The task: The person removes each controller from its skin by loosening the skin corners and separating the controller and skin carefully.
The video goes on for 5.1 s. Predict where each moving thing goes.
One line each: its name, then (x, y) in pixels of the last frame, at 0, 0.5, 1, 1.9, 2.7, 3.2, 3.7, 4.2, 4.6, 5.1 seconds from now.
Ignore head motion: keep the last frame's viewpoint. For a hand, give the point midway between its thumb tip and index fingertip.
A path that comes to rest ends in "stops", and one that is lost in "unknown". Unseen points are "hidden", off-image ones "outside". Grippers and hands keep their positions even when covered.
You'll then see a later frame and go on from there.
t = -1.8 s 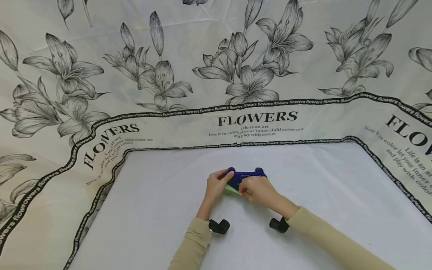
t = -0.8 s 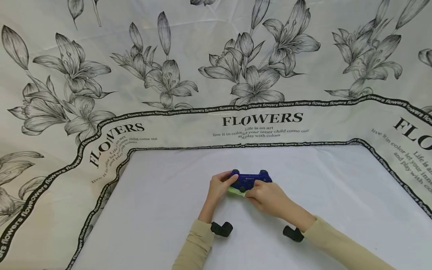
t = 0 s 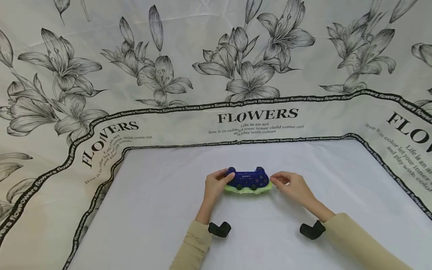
left hand: (237, 171) (234, 177) (231, 183) (228, 177) (228, 182) stops

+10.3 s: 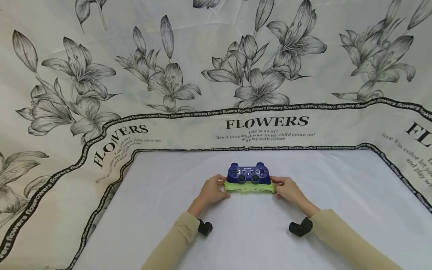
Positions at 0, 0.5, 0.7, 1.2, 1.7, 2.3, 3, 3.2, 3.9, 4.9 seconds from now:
right hand: (279, 180) (278, 181) (278, 181) (278, 187) (274, 188) (275, 192) (277, 189) (276, 187) (277, 187) (275, 193)

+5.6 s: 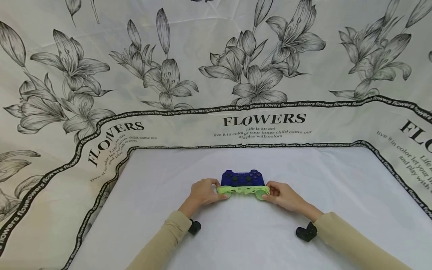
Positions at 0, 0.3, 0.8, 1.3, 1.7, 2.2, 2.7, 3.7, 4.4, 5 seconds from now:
light green silicone controller skin: (243, 191) (243, 190) (243, 189) (246, 184) (244, 181) (241, 182) (242, 179) (246, 182) (246, 180) (246, 186)
left hand: (230, 193) (230, 193) (230, 189) (232, 185) (231, 181) (228, 181) (229, 181) (232, 184) (233, 182) (232, 190)
right hand: (270, 195) (271, 195) (271, 192) (272, 185) (272, 185) (270, 188) (271, 181) (273, 184) (273, 181) (272, 187)

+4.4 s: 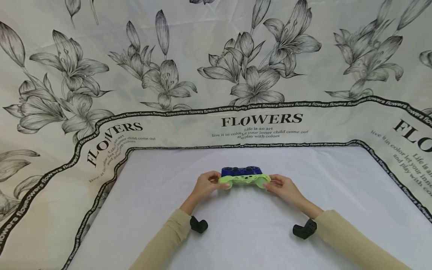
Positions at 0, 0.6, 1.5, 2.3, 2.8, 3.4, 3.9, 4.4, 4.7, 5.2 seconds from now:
blue game controller: (242, 172) (243, 176) (243, 176) (240, 178) (236, 178) (237, 179) (236, 179) (234, 180) stops
light green silicone controller skin: (244, 179) (245, 185) (245, 185) (243, 189) (238, 189) (238, 190) (237, 191) (234, 192) stops
left hand: (232, 182) (230, 189) (231, 187) (230, 189) (224, 189) (225, 193) (223, 194) (221, 195) (221, 194) (221, 191)
right hand: (271, 180) (270, 186) (270, 187) (268, 190) (263, 192) (264, 193) (264, 194) (262, 197) stops

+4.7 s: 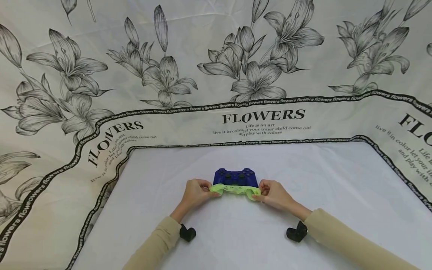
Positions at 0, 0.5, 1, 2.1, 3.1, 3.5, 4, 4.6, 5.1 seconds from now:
blue game controller: (235, 178) (235, 175) (233, 177) (227, 178) (223, 178) stops
light green silicone controller skin: (235, 190) (235, 188) (232, 190) (226, 190) (221, 193) stops
left hand: (223, 192) (223, 189) (220, 192) (216, 191) (211, 192) (210, 190) stops
right hand: (263, 195) (262, 193) (259, 193) (253, 194) (246, 195) stops

